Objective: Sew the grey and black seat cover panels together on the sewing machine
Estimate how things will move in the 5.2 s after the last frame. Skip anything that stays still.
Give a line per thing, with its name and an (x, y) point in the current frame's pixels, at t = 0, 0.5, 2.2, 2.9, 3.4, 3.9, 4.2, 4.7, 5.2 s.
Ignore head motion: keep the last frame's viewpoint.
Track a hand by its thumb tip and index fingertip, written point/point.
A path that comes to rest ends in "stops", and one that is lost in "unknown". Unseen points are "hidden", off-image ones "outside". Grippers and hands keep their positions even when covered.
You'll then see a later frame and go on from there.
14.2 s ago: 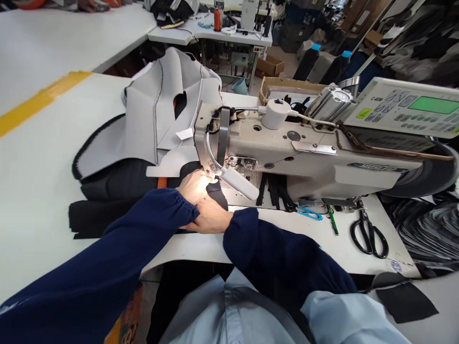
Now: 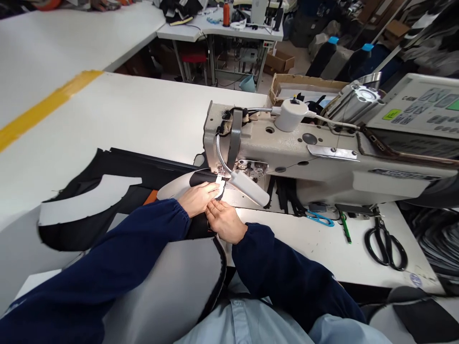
grey and black seat cover with orange stripe: (118, 222) (116, 223) (110, 228) (107, 233) (106, 231) (103, 237) (95, 225) (93, 180) (90, 224)
left hand: (209, 199)/(217, 194) (208, 200)/(217, 198) (207, 192)/(216, 188) (211, 204)/(214, 202) (218, 195)/(217, 198) (200, 236)/(209, 219) (152, 234)/(171, 225) (191, 185)/(181, 176) (233, 272)/(212, 270)
right hand: (207, 214)/(202, 207) (207, 215)/(203, 210) (223, 218)/(220, 215) (238, 228)/(220, 221) (231, 215)/(222, 216) (232, 210)/(220, 205) (222, 214)/(213, 205) (214, 249)/(214, 220) unknown

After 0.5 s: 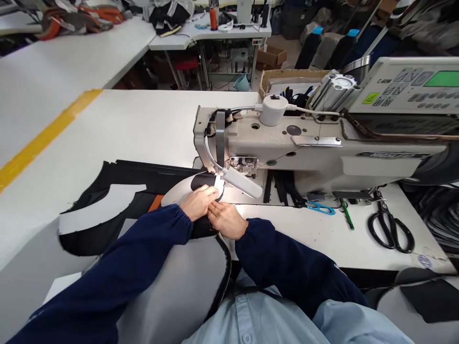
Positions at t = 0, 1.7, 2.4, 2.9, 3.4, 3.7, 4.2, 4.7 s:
grey and black seat cover with orange stripe: (125, 227) (121, 232) (118, 236) (118, 235) (115, 240) (108, 230) (102, 190) (101, 227)
left hand: (209, 200)/(218, 198) (207, 192)/(216, 187) (212, 203)/(215, 201) (218, 195)/(218, 197) (203, 233)/(211, 217) (159, 236)/(177, 226) (192, 187)/(182, 179) (235, 263)/(217, 264)
right hand: (209, 214)/(206, 210) (224, 216)/(222, 213) (239, 224)/(222, 218) (232, 212)/(224, 214) (233, 207)/(222, 203) (224, 211)/(215, 204) (218, 245)/(216, 217) unknown

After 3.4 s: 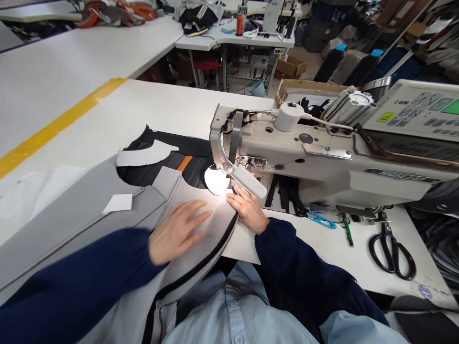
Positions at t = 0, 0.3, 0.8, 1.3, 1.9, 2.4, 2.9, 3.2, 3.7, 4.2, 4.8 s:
grey and black seat cover with orange stripe: (122, 218) (116, 208) (117, 170) (115, 202) (122, 201) (132, 193) (133, 190) (132, 190) (127, 197) (116, 180) (116, 186)
left hand: (203, 226)/(212, 212) (161, 222)/(178, 216) (198, 180)/(190, 172) (230, 258)/(212, 257) (211, 196)/(225, 191) (214, 186)/(223, 184) (225, 191)/(221, 196) (226, 197)/(228, 198) (195, 212)/(199, 191) (204, 199)/(211, 187) (212, 208)/(208, 197)
right hand: (235, 206)/(224, 201) (225, 209)/(217, 201) (215, 239)/(217, 213) unknown

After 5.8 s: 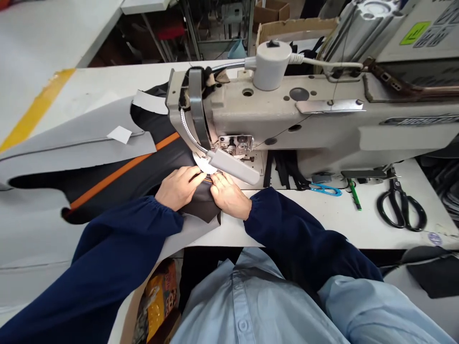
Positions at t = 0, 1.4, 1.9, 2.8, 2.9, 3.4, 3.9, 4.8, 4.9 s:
left hand: (196, 182)/(205, 177) (193, 171)/(195, 178) (206, 178)/(214, 177) (214, 172)/(216, 174) unknown
right hand: (214, 190)/(213, 190) (218, 188)/(212, 186) (216, 188)/(210, 184) (217, 189)/(212, 189) (219, 190)/(211, 188) (236, 179)/(226, 175) (240, 165)/(246, 164) (243, 167)/(247, 164) (243, 167)/(247, 163)

